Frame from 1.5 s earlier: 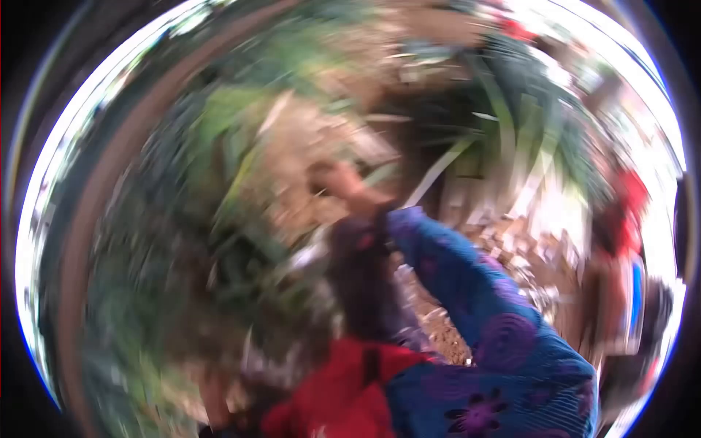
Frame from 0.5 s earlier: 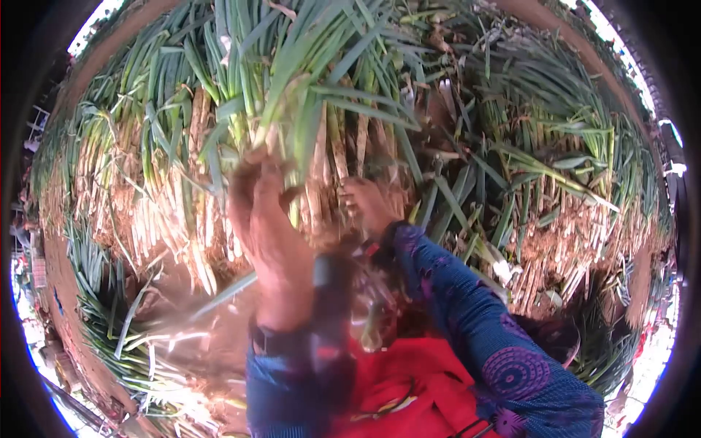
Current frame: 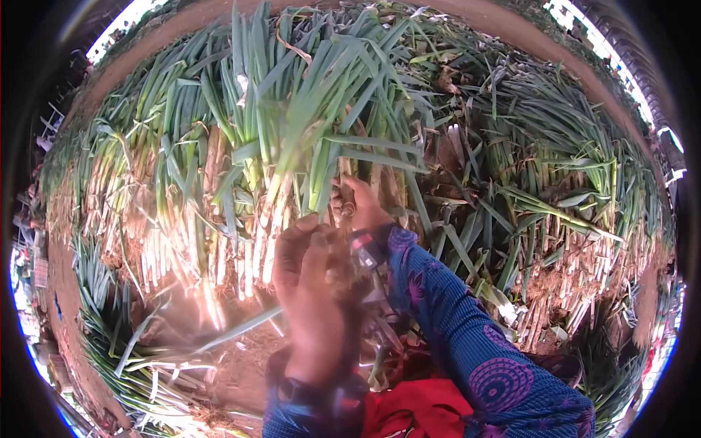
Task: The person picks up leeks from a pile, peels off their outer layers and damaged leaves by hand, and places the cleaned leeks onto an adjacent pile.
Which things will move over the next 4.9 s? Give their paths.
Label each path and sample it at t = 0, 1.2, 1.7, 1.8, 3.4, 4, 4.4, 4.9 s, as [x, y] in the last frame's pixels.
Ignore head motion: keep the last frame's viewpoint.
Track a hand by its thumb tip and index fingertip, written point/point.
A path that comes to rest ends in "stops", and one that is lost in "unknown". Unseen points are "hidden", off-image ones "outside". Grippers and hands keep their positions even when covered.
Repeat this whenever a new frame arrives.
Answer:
large leek with long white stalk: [346, 164] [553, 357] [562, 344] [561, 343] [597, 295] [607, 298] [611, 298] [601, 316]
left hand: [320, 238]/[316, 222] [545, 328]/[543, 323] [559, 311]/[552, 296] [556, 323]/[549, 307] [552, 347]/[558, 340] [569, 338]/[566, 334] [566, 332]/[565, 334] [548, 345]/[551, 338]
right hand: [346, 179]/[335, 184] outside/[545, 414] [540, 420]/[548, 397] [539, 417]/[544, 396] [579, 317]/[577, 306] [606, 323]/[597, 312] [613, 325]/[603, 314] [620, 325]/[615, 318]

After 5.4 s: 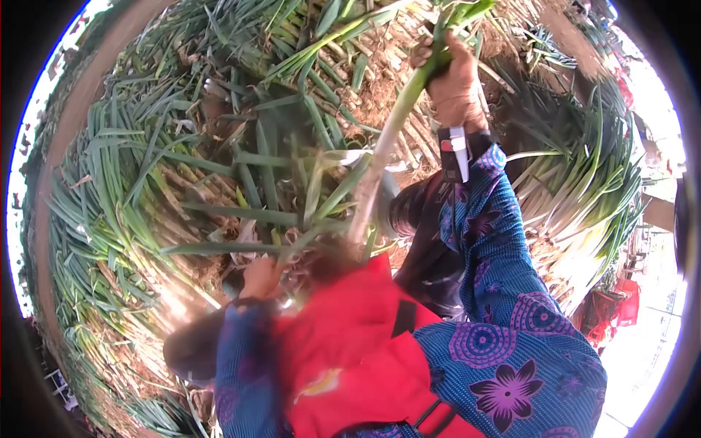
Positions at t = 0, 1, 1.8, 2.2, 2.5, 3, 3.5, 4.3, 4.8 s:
large leek with long white stalk: [414, 88] [370, 89] [390, 95] [393, 81] [328, 99] [318, 97] [323, 99] [378, 80] [361, 85]
left hand: [282, 253]/[275, 255] [341, 183]/[331, 176] [269, 205]/[266, 203] [193, 247]/[188, 240] [308, 152]/[288, 117] [312, 137]/[319, 131] [310, 143]/[313, 129] [239, 202]/[242, 200] [289, 188]/[281, 168]
right hand: [449, 30]/[428, 30] [389, 35]/[378, 40] [412, 45]/[408, 51] [421, 48]/[409, 52] [340, 62]/[326, 70] [331, 58]/[311, 66] [340, 54]/[316, 66] [398, 30]/[374, 44] [390, 36]/[366, 45]

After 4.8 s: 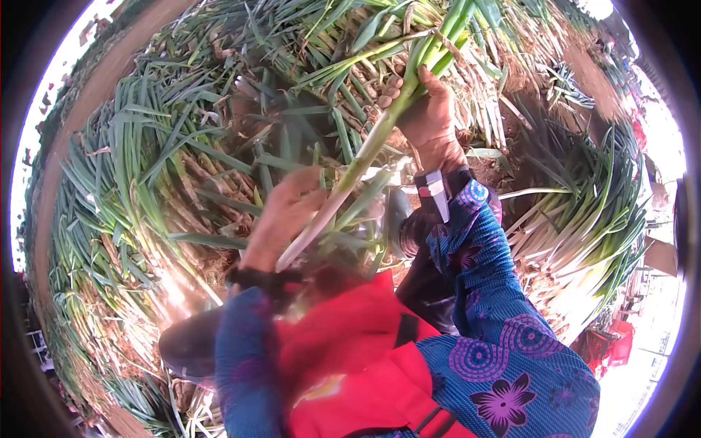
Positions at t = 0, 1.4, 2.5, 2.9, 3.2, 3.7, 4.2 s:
large leek with long white stalk: [396, 107] [417, 133] [376, 128] [377, 122] [370, 124] [379, 128] [365, 127]
left hand: [315, 193]/[309, 173] [182, 254]/[184, 254] [341, 154]/[341, 145] [349, 153]/[343, 142] [338, 153]/[339, 152] [263, 177]/[268, 176] [260, 178]/[242, 148]
right hand: [428, 66]/[406, 70] [451, 85]/[445, 93] [384, 97]/[376, 95] [380, 99]/[374, 97] [373, 101]/[366, 97] [428, 71]/[396, 81] [368, 96]/[348, 112]

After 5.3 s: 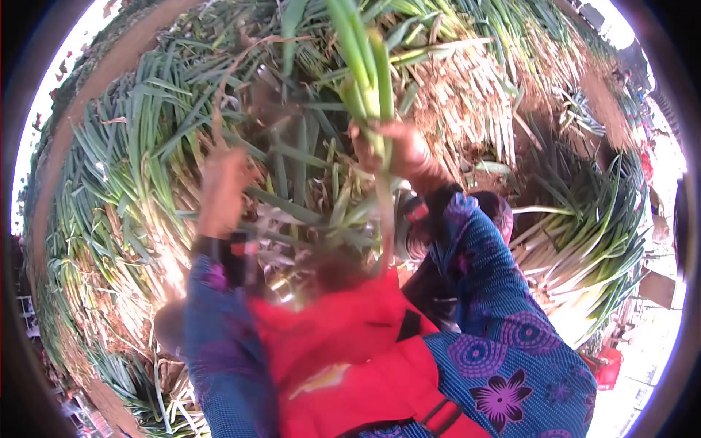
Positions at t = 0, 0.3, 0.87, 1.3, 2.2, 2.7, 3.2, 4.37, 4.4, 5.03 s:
large leek with long white stalk: [380, 148] [384, 149] [419, 138] [462, 129] [442, 130] [434, 121] [430, 103] [420, 131] stops
left hand: [244, 146]/[246, 148] [376, 188]/[377, 169] [344, 192]/[346, 190] [238, 222]/[237, 216] [215, 207]/[229, 202] [355, 204]/[356, 178] [375, 175]/[366, 157] [369, 194]/[365, 185] [369, 193]/[365, 185] [222, 221]/[218, 220]
right hand: [373, 125]/[354, 134] [395, 99]/[368, 107] [457, 80]/[426, 83] [517, 82]/[489, 73] [496, 96]/[488, 100] [473, 93]/[468, 99] [474, 75]/[454, 71] [462, 88]/[453, 91] [462, 88]/[452, 92] [465, 97]/[453, 101]

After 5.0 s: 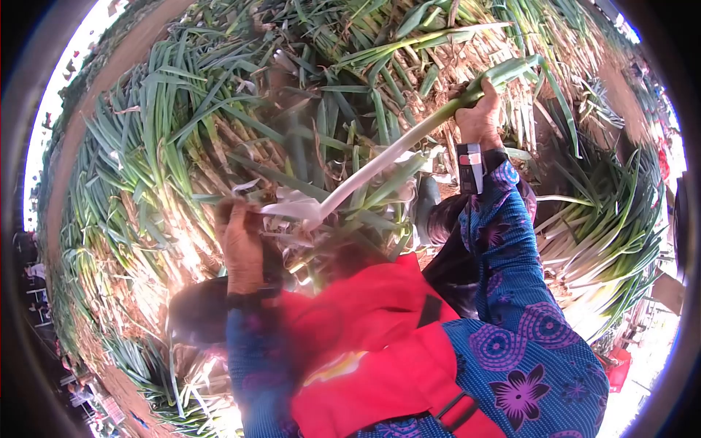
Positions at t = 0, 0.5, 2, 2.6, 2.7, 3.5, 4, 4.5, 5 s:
large leek with long white stalk: [440, 116] [452, 108] [614, 247] hidden hidden hidden hidden hidden hidden
slender leek with rooted end: hidden hidden hidden hidden hidden [218, 139] [297, 120] [372, 146] [390, 126]
left hand: [239, 202]/[235, 201] [274, 214]/[261, 192] [332, 245]/[332, 231] [286, 212]/[287, 210] [265, 196]/[266, 194] [236, 159]/[225, 162] [351, 164]/[356, 163] [333, 168]/[344, 174] [347, 89]/[352, 88]
right hand: [487, 79]/[474, 82] [478, 90]/[483, 85] [616, 233]/[616, 235] [408, 90]/[400, 90] [398, 99]/[391, 102] [359, 117]/[353, 121] [356, 140]/[357, 138] [384, 150]/[375, 161] [420, 138]/[382, 144]

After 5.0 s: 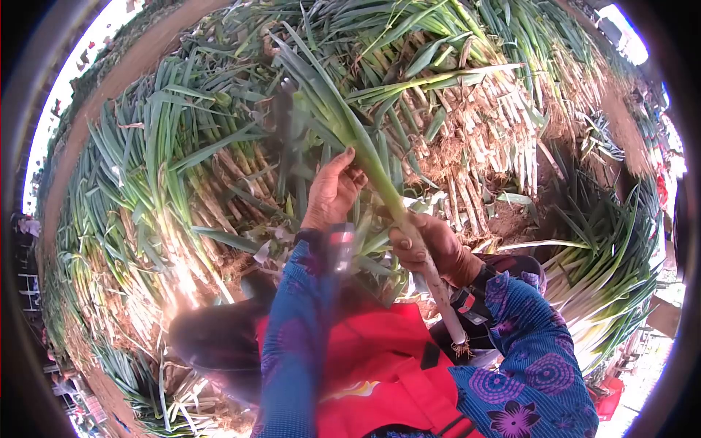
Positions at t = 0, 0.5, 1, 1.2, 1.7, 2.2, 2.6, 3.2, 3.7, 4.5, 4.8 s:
slender leek with rooted end: [389, 195] [369, 197] [374, 194] [384, 189] [374, 197] [371, 207] [373, 206] [374, 198] [366, 213] [371, 202] [363, 217]
left hand: [348, 151]/[353, 148] [342, 162]/[332, 151] [340, 163]/[327, 154] [307, 159]/[292, 139] [359, 165]/[354, 168] [349, 174]/[342, 171] [350, 180]/[342, 176] [318, 215]/[310, 205] [341, 177]/[337, 172] [274, 209]/[271, 200] [333, 164]/[342, 171]
right hand: [416, 213]/[379, 215] [390, 222]/[374, 227] [387, 208]/[377, 212] [393, 199]/[386, 200] [381, 226]/[388, 198] [378, 233]/[380, 236] [385, 214]/[377, 228] [381, 218]/[380, 224] [372, 239]/[377, 234] [385, 213]/[377, 227] [391, 254]/[389, 272]

